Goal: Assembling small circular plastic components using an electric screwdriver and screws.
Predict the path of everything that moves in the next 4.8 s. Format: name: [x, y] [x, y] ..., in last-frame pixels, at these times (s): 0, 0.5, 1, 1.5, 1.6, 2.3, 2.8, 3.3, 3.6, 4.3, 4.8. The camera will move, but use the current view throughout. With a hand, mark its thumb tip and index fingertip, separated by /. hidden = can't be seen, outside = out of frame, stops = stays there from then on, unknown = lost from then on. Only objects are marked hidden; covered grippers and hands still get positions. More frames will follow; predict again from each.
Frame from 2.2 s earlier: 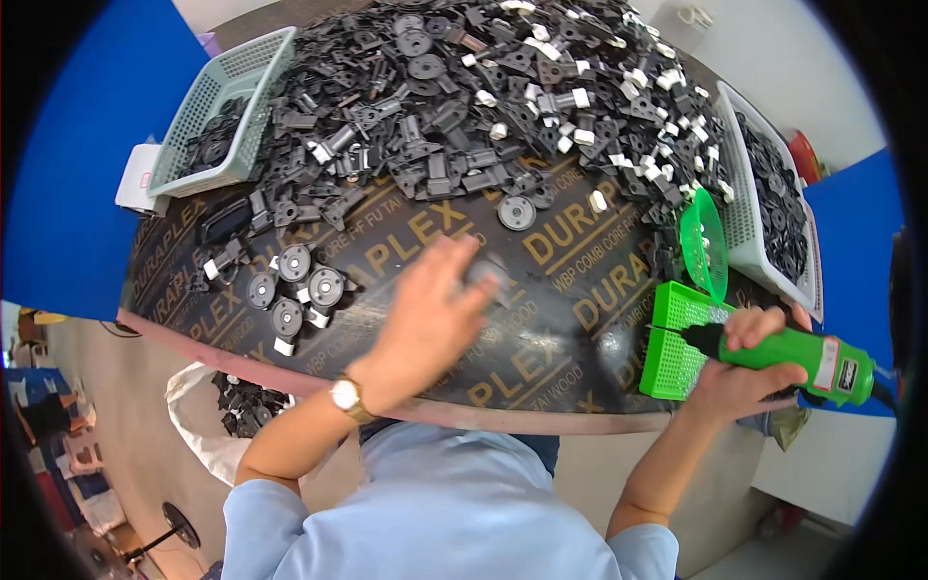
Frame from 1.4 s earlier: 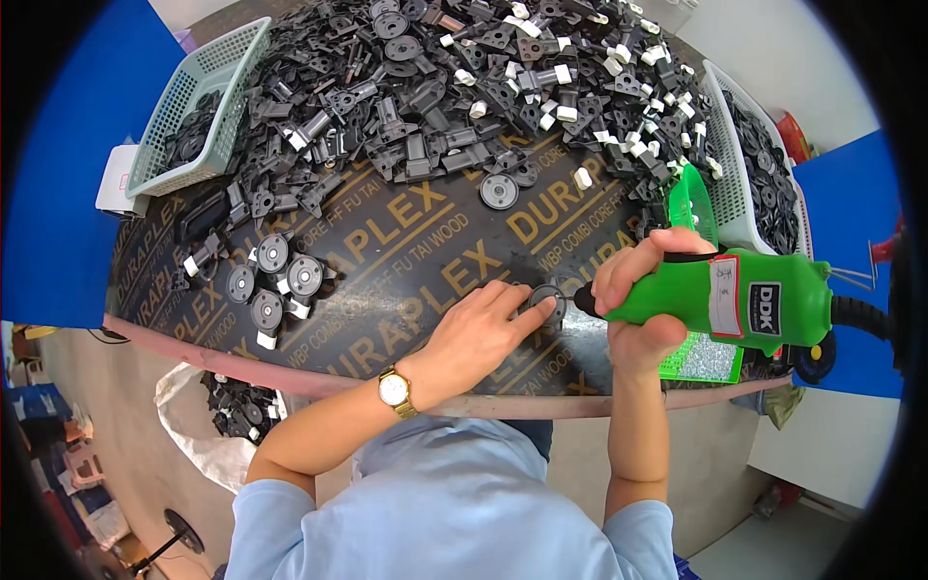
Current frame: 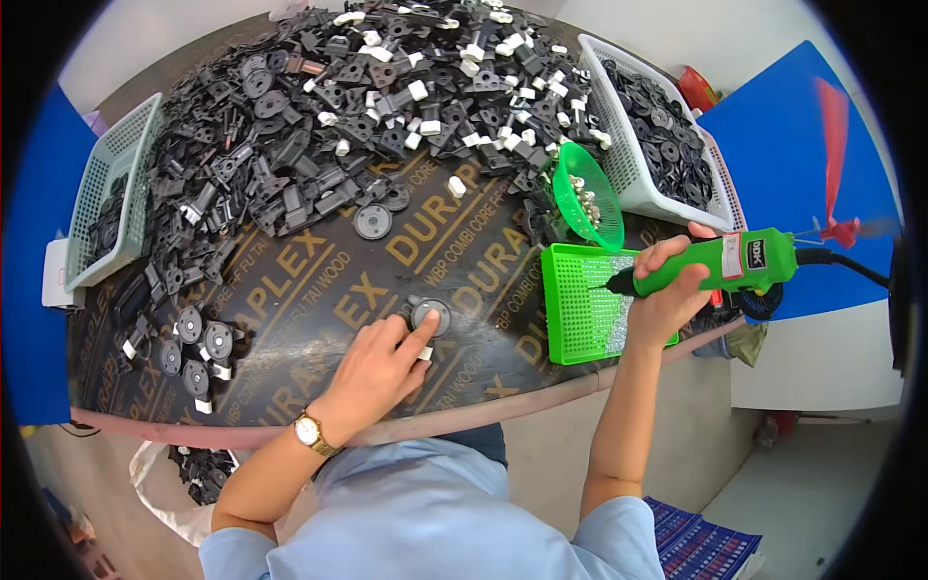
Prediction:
green electric screwdriver: [718, 260] [695, 251] [661, 270] [549, 242] [552, 218] [640, 253] [725, 257] [690, 241] [685, 237] [634, 272] [568, 249]
black disc assembly with white tip: [429, 318] [425, 319] [436, 312] [438, 312] [443, 313] [456, 331] [473, 369] [414, 362] [367, 342] [428, 324] [431, 326]
left hand: [419, 364]/[440, 317] [427, 362]/[431, 318] [434, 357]/[442, 310] [436, 357]/[442, 313] [439, 357]/[445, 314] [437, 366]/[456, 330] [457, 382]/[498, 354] [415, 370]/[406, 354] [376, 340]/[357, 323] [442, 345]/[434, 303] [444, 347]/[435, 305]
right hand: [701, 276]/[685, 223] [675, 261]/[667, 220] [674, 331]/[626, 203] [476, 301]/[480, 202] [454, 273]/[479, 203] [609, 305]/[547, 206] [709, 269]/[690, 211] [670, 251]/[662, 206] [662, 239]/[657, 211] [614, 329]/[548, 210] [524, 320]/[488, 210]

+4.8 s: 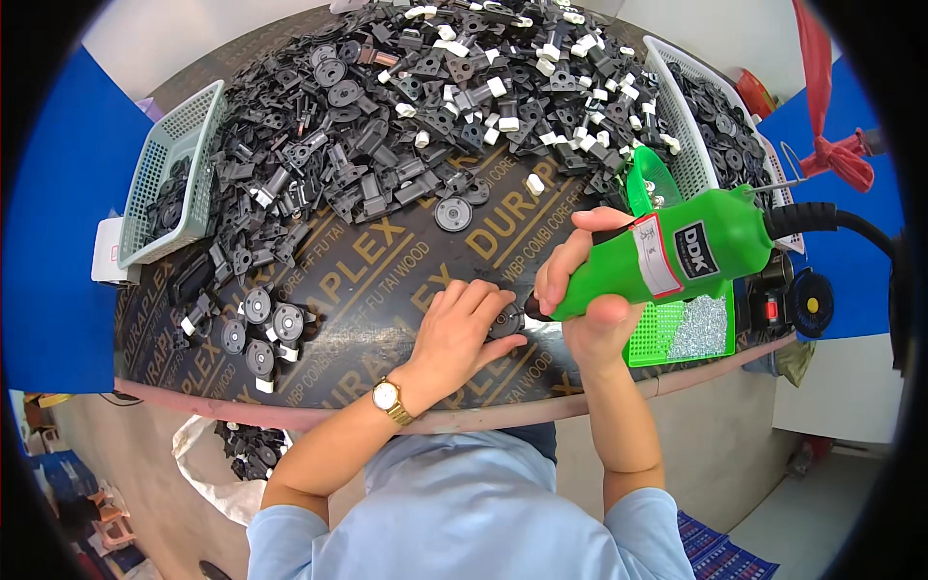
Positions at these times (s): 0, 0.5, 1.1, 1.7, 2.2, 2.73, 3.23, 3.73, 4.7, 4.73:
green electric screwdriver: [655, 255] [631, 256] [748, 259] [759, 243] [753, 239] [769, 251] [765, 286] [691, 272] [605, 240] [605, 240]
black disc assembly with white tip: [505, 320] [507, 318] [444, 340] hidden hidden hidden hidden hidden hidden hidden
black disc assembly with white tip: [260, 357] [260, 357] [260, 357] [260, 357] [260, 357] [260, 357] [356, 357] [503, 313] stops
left hand: [516, 342]/[511, 300] [516, 339]/[510, 301] [458, 360]/[436, 329] [259, 441]/[238, 426] [227, 411]/[203, 397] [279, 384]/[257, 355] [356, 396]/[354, 367] [478, 363]/[502, 323] stops
right hand: [616, 321]/[577, 210] [521, 297]/[556, 234] [722, 269]/[704, 206] [746, 234]/[742, 208] [736, 230]/[735, 209] [750, 241]/[749, 212] [771, 316]/[733, 224] [687, 325]/[624, 205] [482, 278]/[535, 218] [482, 279]/[536, 215]

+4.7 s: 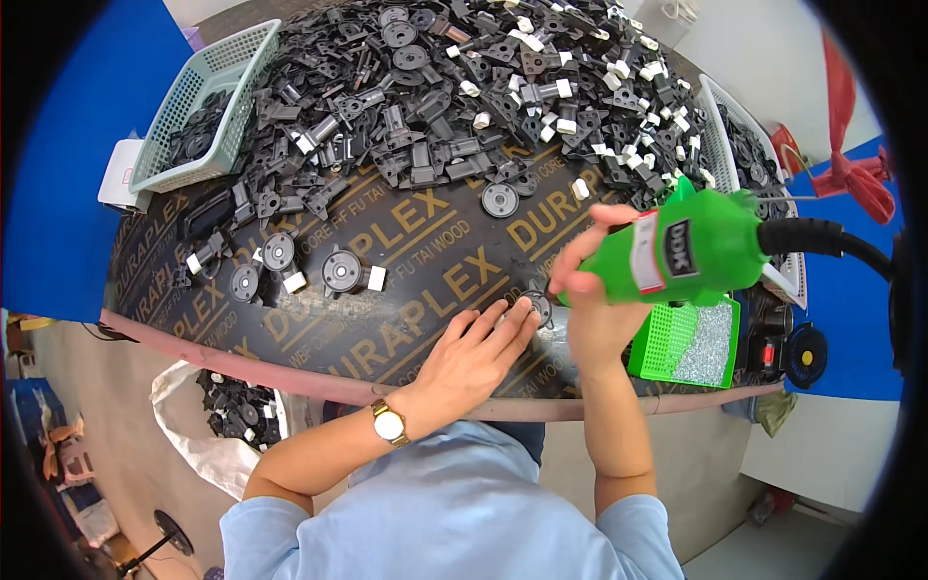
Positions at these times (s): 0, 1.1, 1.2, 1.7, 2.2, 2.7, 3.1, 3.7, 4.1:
green electric screwdriver: [663, 252] [730, 327] [728, 326] [723, 325] [690, 319] [689, 290] [780, 299] [765, 291] [784, 329]
left hand: [501, 355]/[531, 315] [521, 358]/[497, 349] [520, 358]/[497, 349] [533, 346]/[534, 291] [537, 343]/[530, 296] [538, 346]/[525, 306] [518, 349]/[534, 318] [510, 353]/[528, 343] [524, 349]/[526, 336]
right hand: [545, 265]/[599, 216] [717, 403]/[658, 256] [710, 405]/[652, 256] [682, 380]/[662, 249] [590, 361]/[614, 261] [590, 300]/[631, 248] [766, 289]/[763, 261] [745, 285]/[748, 257] [771, 364]/[754, 265]

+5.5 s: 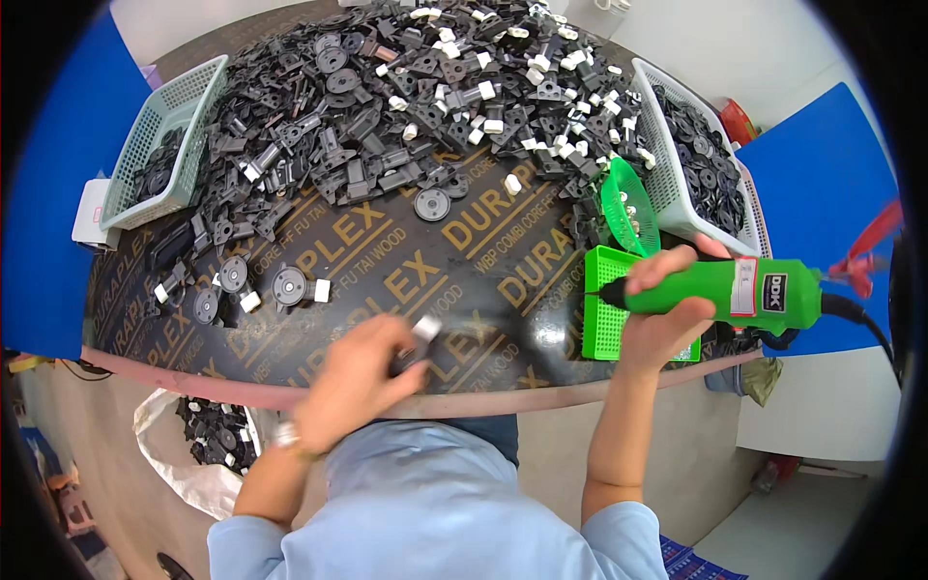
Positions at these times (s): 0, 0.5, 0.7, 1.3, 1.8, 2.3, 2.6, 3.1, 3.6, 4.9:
green electric screwdriver: [725, 290] [708, 282] [693, 288] [688, 291] [688, 291] [688, 291] [694, 286] [735, 276] [726, 266] [631, 217]
black disc assembly with white tip: [290, 286] [290, 286] [290, 286] [290, 286] [290, 286] [294, 283] [352, 299] [500, 311] [494, 307] [504, 300]
left hand: [406, 375]/[400, 353] [238, 429]/[222, 395] [349, 400]/[353, 360] [464, 197]/[482, 210] [528, 286]/[534, 291] [311, 326]/[299, 283] [346, 346]/[349, 301] [489, 351]/[498, 314] [479, 352]/[492, 313] [496, 344]/[504, 305]
right hand: [705, 312]/[692, 235] [700, 296]/[691, 248] [661, 292]/[687, 253] [412, 378]/[424, 372] [438, 387]/[430, 357] [683, 339]/[751, 331] [646, 279]/[686, 249] [698, 250]/[721, 243] [690, 242]/[706, 236] [550, 225]/[570, 209]

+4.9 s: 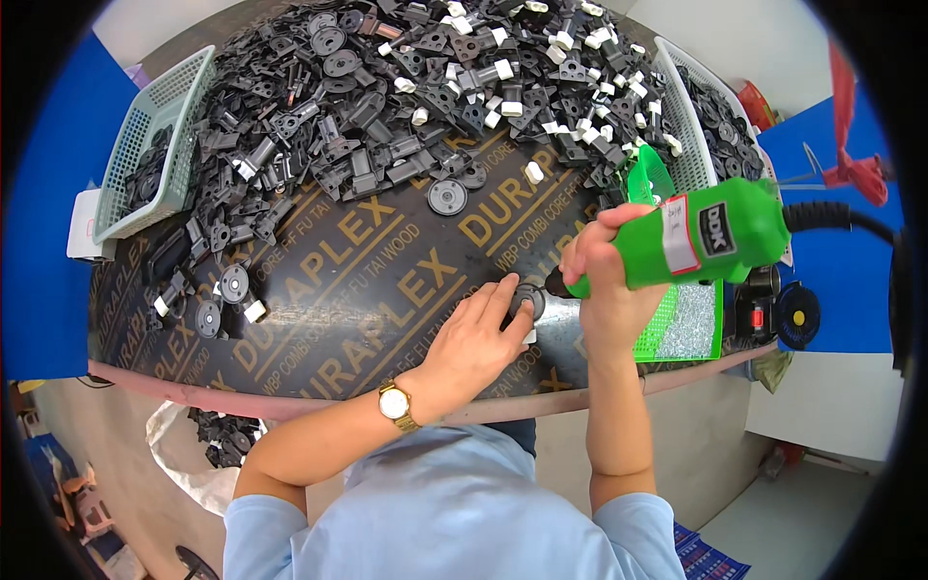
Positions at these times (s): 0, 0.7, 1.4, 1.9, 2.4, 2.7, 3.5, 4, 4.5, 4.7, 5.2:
green electric screwdriver: [682, 239] [770, 282] [765, 276] [705, 276] [666, 233] [691, 245] [764, 270] [771, 274] [716, 314] [694, 320] [708, 311]
right hand: [586, 235]/[605, 214] [753, 266]/[749, 243] [747, 267]/[745, 240] [671, 314]/[638, 211] [567, 251]/[595, 208] [613, 261]/[624, 194] [749, 255]/[740, 237] [756, 266]/[746, 239] [683, 366]/[652, 242] [635, 368]/[624, 250] [647, 322]/[644, 241]

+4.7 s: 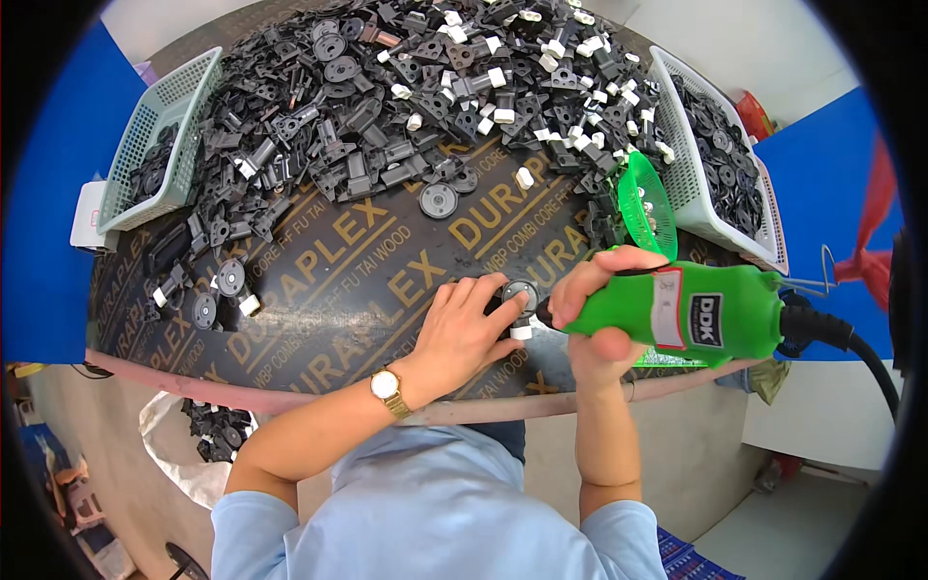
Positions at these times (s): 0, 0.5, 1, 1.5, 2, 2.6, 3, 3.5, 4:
green electric screwdriver: [667, 307] [677, 295] [746, 280] [740, 273] [774, 335] [751, 330] [741, 317] stops
round black plastic disc: [231, 277] [231, 277] [231, 277] [231, 277] [231, 277] [263, 275] [262, 272] [289, 282] [320, 292]
round black plastic disc: [204, 310] [204, 310] [204, 310] [204, 310] [214, 302] [225, 292] [233, 285] stops
black bracket with white tip: [245, 299] [245, 299] [245, 299] [245, 299] [245, 299] [347, 223] stops
left hand: [509, 343]/[524, 298] [505, 339]/[511, 295] [219, 447]/[209, 443] [184, 394]/[175, 381] [259, 326]/[240, 284] [269, 322]/[266, 286] [274, 314]/[273, 285] [338, 287]/[335, 251] [340, 314]/[310, 260]
right hand: [611, 359]/[604, 247] [623, 314]/[626, 239] [735, 273]/[729, 242] [720, 265]/[718, 239] [782, 350]/[762, 279] [760, 377]/[736, 256] [759, 359]/[731, 253] [750, 360]/[723, 248] [745, 363]/[723, 252]

